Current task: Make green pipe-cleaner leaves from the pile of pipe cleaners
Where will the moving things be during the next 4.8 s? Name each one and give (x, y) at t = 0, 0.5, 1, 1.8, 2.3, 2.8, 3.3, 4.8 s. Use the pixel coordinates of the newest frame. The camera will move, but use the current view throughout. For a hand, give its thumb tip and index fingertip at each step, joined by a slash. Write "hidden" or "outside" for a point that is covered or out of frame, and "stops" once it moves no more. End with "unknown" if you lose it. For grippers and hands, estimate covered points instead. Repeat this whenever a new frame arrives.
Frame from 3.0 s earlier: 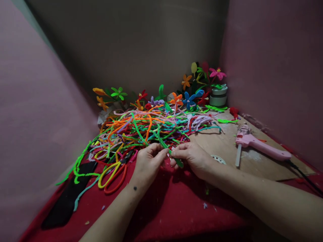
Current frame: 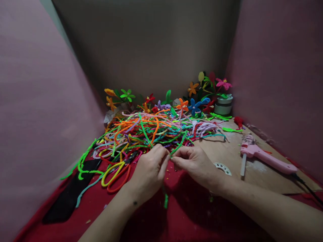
green pipe cleaner: (171, 155) (172, 159) (172, 160) (174, 158) (172, 161) (172, 158) (176, 150) (182, 143)
left hand: (169, 156)/(170, 163) (169, 157)/(169, 164) (170, 155)/(171, 161) (171, 152)/(172, 154) (168, 152)/(168, 159) (175, 153)/(167, 163) (178, 155)/(175, 157) (184, 160)/(185, 165)
right hand: (174, 159)/(174, 166) (173, 159)/(176, 167) (172, 159)/(172, 166) (171, 165)/(176, 173) (170, 167)/(174, 176) (169, 163)/(171, 174) (173, 154)/(180, 162) (180, 146)/(177, 147)

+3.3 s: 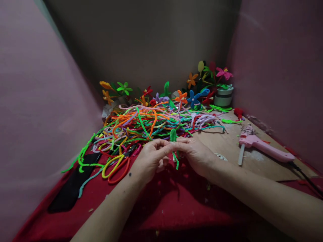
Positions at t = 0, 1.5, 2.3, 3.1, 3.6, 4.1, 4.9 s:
green pipe cleaner: (174, 141) (180, 135) (178, 138) (174, 140) (171, 142) stops
left hand: (175, 146)/(173, 148) (182, 151)/(182, 155) (173, 154)/(181, 152) (171, 150)/(175, 148) (168, 151)/(170, 153) (171, 152)/(171, 156) (175, 150)/(172, 152)
right hand: (171, 145)/(178, 153) (177, 138)/(175, 138) (176, 143)/(174, 141) (174, 145)/(177, 147) (173, 149)/(176, 152) (174, 151)/(171, 151) (173, 147)/(175, 148)

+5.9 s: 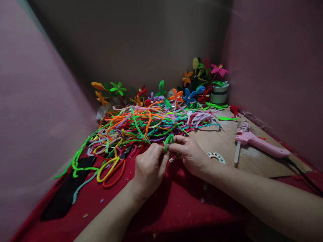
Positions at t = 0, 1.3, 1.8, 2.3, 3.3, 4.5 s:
green pipe cleaner: (169, 142) (171, 144) (172, 142) (172, 146) (159, 137) (161, 143)
left hand: (167, 153)/(165, 158) (170, 156)/(169, 142) (174, 152)/(173, 153) (171, 152)/(170, 159) (159, 144)/(157, 145) (166, 153)/(165, 152)
right hand: (168, 146)/(170, 147) (168, 147)/(171, 147) (171, 145)/(176, 147) (171, 140)/(175, 144) (165, 148)/(169, 152) (169, 150)/(167, 153)

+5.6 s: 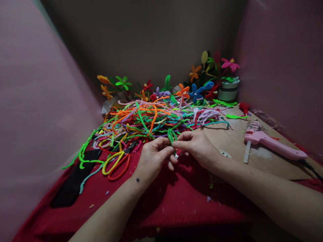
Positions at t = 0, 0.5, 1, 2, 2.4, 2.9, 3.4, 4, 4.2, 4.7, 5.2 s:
green pipe cleaner: (172, 138) (176, 141) (175, 142) (174, 143) (176, 145) (175, 145) (171, 145) (168, 149) (169, 144) stops
left hand: (175, 147)/(176, 146) (174, 149)/(174, 152) (172, 151)/(172, 152) (176, 151)/(172, 158) (179, 151)/(175, 158) (177, 150)/(174, 158) (171, 142)/(168, 136) (169, 142)/(169, 145) (173, 143)/(170, 148) (172, 142)/(166, 151) (174, 143)/(171, 148)
right hand: (172, 143)/(176, 146) (176, 135)/(179, 140) (176, 136)/(180, 139) (176, 135)/(177, 139) (175, 135)/(177, 141) (176, 137)/(175, 140) (169, 147)/(174, 154) (169, 151)/(173, 160) (169, 148)/(174, 157) (172, 147)/(171, 155) (174, 151)/(175, 154)

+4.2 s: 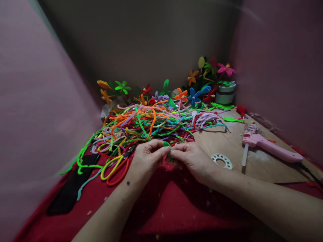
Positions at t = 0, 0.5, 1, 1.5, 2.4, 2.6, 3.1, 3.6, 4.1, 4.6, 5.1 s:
green pipe cleaner: (168, 148) (168, 150) (169, 149) (169, 148) (166, 148) (168, 149) (168, 151) (169, 151) (171, 151) (174, 142) (180, 133)
left hand: (171, 147)/(169, 152) (170, 146)/(165, 155) (172, 147)/(170, 152) (171, 147)/(171, 151) (170, 145)/(168, 151) (171, 148)/(168, 158) (170, 147)/(171, 148) (172, 144)/(169, 150) (163, 138)/(164, 143) (166, 154)/(166, 161) (177, 146)/(177, 152)
right hand: (168, 152)/(172, 161) (171, 152)/(170, 159) (173, 155)/(174, 158) (173, 154)/(172, 155) (167, 156)/(171, 163) (169, 158)/(172, 164) (168, 160)/(172, 164) (168, 155)/(173, 162) (170, 152)/(175, 160) (172, 146)/(182, 155) (177, 135)/(183, 143)

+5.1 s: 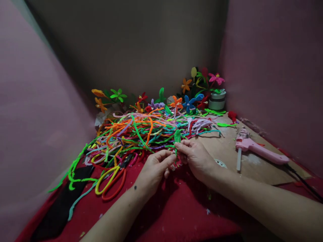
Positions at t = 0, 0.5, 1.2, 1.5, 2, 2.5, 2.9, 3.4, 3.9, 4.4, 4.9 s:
green pipe cleaner: (177, 141) (175, 145) (171, 150) (170, 151) (166, 163) (165, 164) (167, 166) (169, 157) (171, 155) (172, 155) (174, 152)
left hand: (175, 155)/(175, 160) (181, 160)/(178, 169) (167, 155)/(165, 160) (166, 155)/(165, 162) (166, 159)/(168, 157) (167, 159)/(165, 164) (168, 159)/(167, 167) (156, 148)/(157, 154) (169, 161)/(168, 167) (165, 161)/(166, 165) (171, 164)/(171, 164)
right hand: (175, 144)/(181, 152) (172, 149)/(178, 155) (169, 155)/(177, 161) (169, 157)/(177, 162) (168, 171)/(171, 177) (166, 170)/(170, 174) (168, 172)/(175, 173) (169, 162)/(176, 167) (170, 159)/(174, 159) (171, 162)/(176, 167) (172, 157)/(176, 161)

